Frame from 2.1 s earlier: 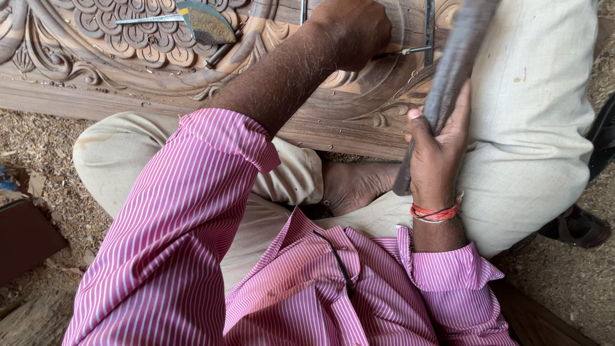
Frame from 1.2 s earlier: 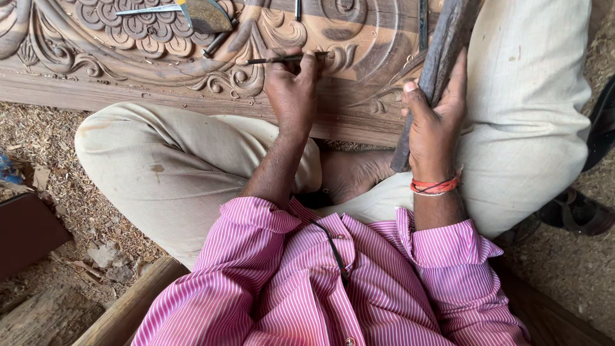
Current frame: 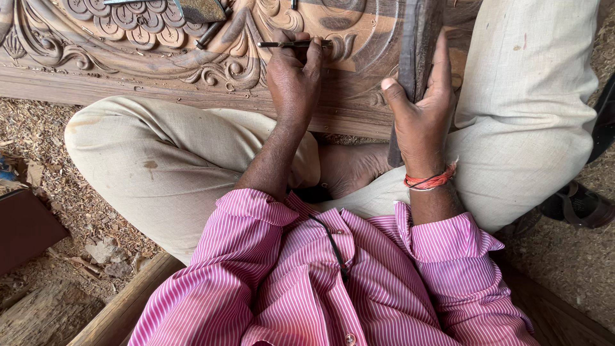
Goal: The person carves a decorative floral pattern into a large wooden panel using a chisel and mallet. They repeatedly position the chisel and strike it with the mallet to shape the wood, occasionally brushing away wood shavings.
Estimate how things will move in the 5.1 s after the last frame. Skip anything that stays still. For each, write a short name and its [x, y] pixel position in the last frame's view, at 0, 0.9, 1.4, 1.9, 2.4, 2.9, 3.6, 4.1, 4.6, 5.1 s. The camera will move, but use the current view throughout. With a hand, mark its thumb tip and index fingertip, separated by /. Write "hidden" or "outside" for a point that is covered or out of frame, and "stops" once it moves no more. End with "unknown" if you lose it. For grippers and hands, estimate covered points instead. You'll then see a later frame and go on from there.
dark wooden mallet stick: [417, 53] [345, 27] [382, 26] [416, 32] [433, 32] [419, 41] [422, 40] [425, 43] [425, 60] [444, 73]
thin dark carving chisel: [293, 43] [308, 34] [317, 28] [331, 28] hidden hidden hidden [335, 49] [374, 28] [374, 34]
left hand: [315, 39]/[308, 42] [327, 44]/[315, 60] [325, 34]/[315, 28] [331, 32]/[326, 36] [337, 31]/[330, 33] [375, 6]/[366, 14] outside/[380, 15] outside/[386, 11] [398, 3]/[395, 13] [403, 19]/[399, 36]
right hand: [387, 80]/[439, 35] [382, 37]/[334, 11] [385, 48]/[377, 17] [405, 48]/[411, 34] [418, 49]/[428, 19] [415, 76]/[440, 4] [407, 79]/[446, 22] [407, 78]/[470, 31] [393, 98]/[428, 60] [392, 107]/[432, 82]

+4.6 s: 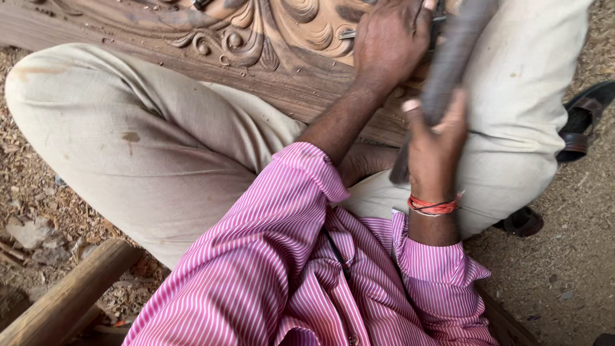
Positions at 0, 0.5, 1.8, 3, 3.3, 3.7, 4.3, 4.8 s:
dark wooden mallet stick: [448, 72] [463, 89] [577, 76] [439, 106] [429, 123] [409, 125] [370, 141] [355, 157]
thin dark carving chisel: [392, 27] [391, 32] [369, 67] [361, 70] [359, 76] [350, 84] [333, 96] [341, 82]
left hand: [425, 7]/[415, 16] [425, 25]/[413, 41] [375, 78]/[376, 47] [368, 83]/[367, 64] [357, 81]/[358, 67] [350, 84]/[353, 69] [343, 91]/[343, 64] [346, 75]/[362, 56]
right hand: [410, 104]/[448, 73] [410, 113]/[446, 94] [489, 128]/[554, 105] [448, 83]/[458, 80] [440, 96]/[448, 91] [424, 108]/[429, 101] [399, 133]/[399, 116] [376, 171]/[385, 134]

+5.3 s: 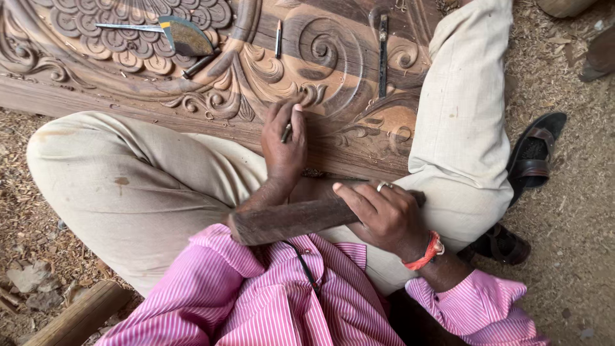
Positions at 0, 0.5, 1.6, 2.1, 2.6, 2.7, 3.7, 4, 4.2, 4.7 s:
dark wooden mallet stick: [322, 214] [323, 109] [299, 89] [301, 82] [290, 76] [285, 73] [417, 96] [412, 104] [393, 78] [382, 59]
thin dark carving chisel: [288, 130] hidden hidden hidden hidden hidden [251, 73] [268, 125] [256, 136] [292, 116]
left hand: [299, 108]/[301, 97] [304, 103]/[302, 94] [295, 97]/[304, 96] [290, 94]/[298, 94] [288, 81]/[296, 86] [286, 80]/[295, 85] [279, 76]/[275, 61] [284, 138]/[284, 119] [279, 137]/[286, 134] [313, 135]/[306, 122]
right hand: [350, 210]/[341, 184] [328, 101]/[312, 97] [298, 81]/[295, 76] [297, 76]/[283, 64] [306, 69]/[304, 58] [307, 70]/[304, 59] [391, 127]/[397, 114] [388, 121]/[395, 113] [375, 116]/[392, 102] [358, 106]/[401, 82]

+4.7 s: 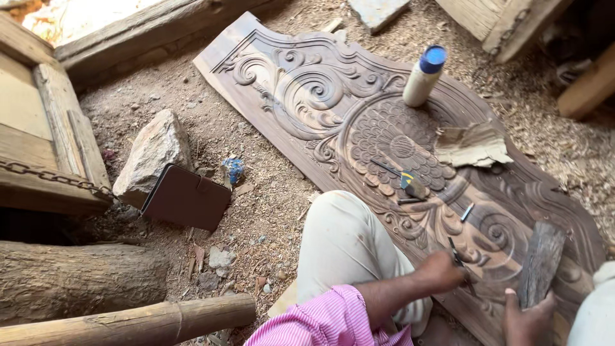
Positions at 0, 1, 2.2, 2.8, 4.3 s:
dark wooden mallet stick: [540, 269] [534, 269] [547, 283] [523, 271] [380, 161]
thin dark carving chisel: [458, 259] [475, 270] [493, 330] [402, 203] [307, 102]
left hand: [470, 279]/[464, 270] [462, 292]/[469, 282] [464, 333]/[488, 327] [407, 207]/[412, 196] [307, 108]/[309, 105]
right hand: [504, 289]/[552, 294] [507, 291]/[547, 292] [523, 305]/[567, 307] [489, 279]/[524, 271] [369, 180]/[377, 174]

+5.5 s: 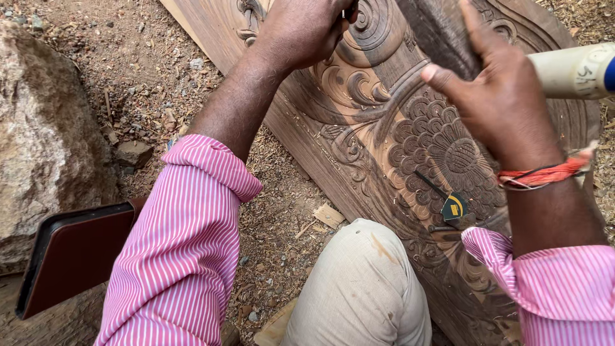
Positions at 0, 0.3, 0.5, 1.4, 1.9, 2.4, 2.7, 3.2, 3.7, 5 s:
dark wooden mallet stick: [444, 34] [453, 24] [449, 21] [392, 37] [496, 318] outside outside outside outside outside
thin dark carving chisel: [346, 12] [345, 8] [341, 9] [300, 47] [287, 145] [479, 270] [507, 328] outside [534, 339] [535, 312]
left hand: [349, 19]/[347, 16] [340, 13]/[344, 9] [335, 12]/[339, 7] [309, 48]/[298, 49] [287, 136]/[298, 136] [480, 270]/[483, 255] [516, 341]/[514, 318] outside [528, 344]/[527, 335] [532, 323]/[531, 308]
right hand: [427, 74]/[469, 1] [427, 55]/[448, 14] [423, 43]/[448, 3] [393, 94]/[435, 14] [488, 339]/[488, 323] outside outside outside outside outside/[515, 342]

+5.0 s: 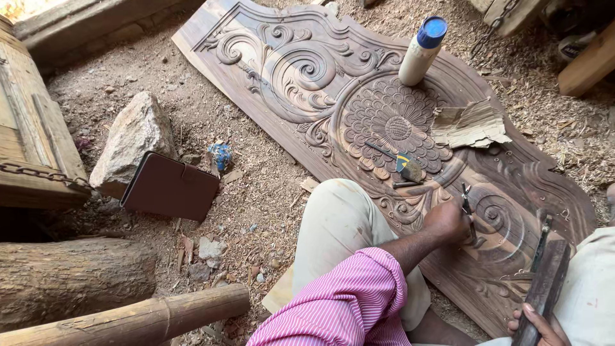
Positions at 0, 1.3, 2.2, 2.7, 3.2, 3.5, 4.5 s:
dark wooden mallet stick: [543, 293] [541, 324] [555, 309] [533, 286] [531, 282] [530, 278] [559, 268]
thin dark carving chisel: [468, 211] [482, 204] [467, 209] [470, 214] [482, 213] [484, 207] [472, 214]
left hand: [469, 220]/[466, 212] [480, 214]/[483, 208] [473, 215]/[469, 209] [466, 224]/[467, 210] [469, 233]/[476, 217] [472, 227]/[483, 204] [465, 223]/[467, 214]
right hand: [524, 298]/[523, 293] [537, 326]/[535, 323] [533, 316]/[540, 305] [509, 285]/[509, 273] unknown

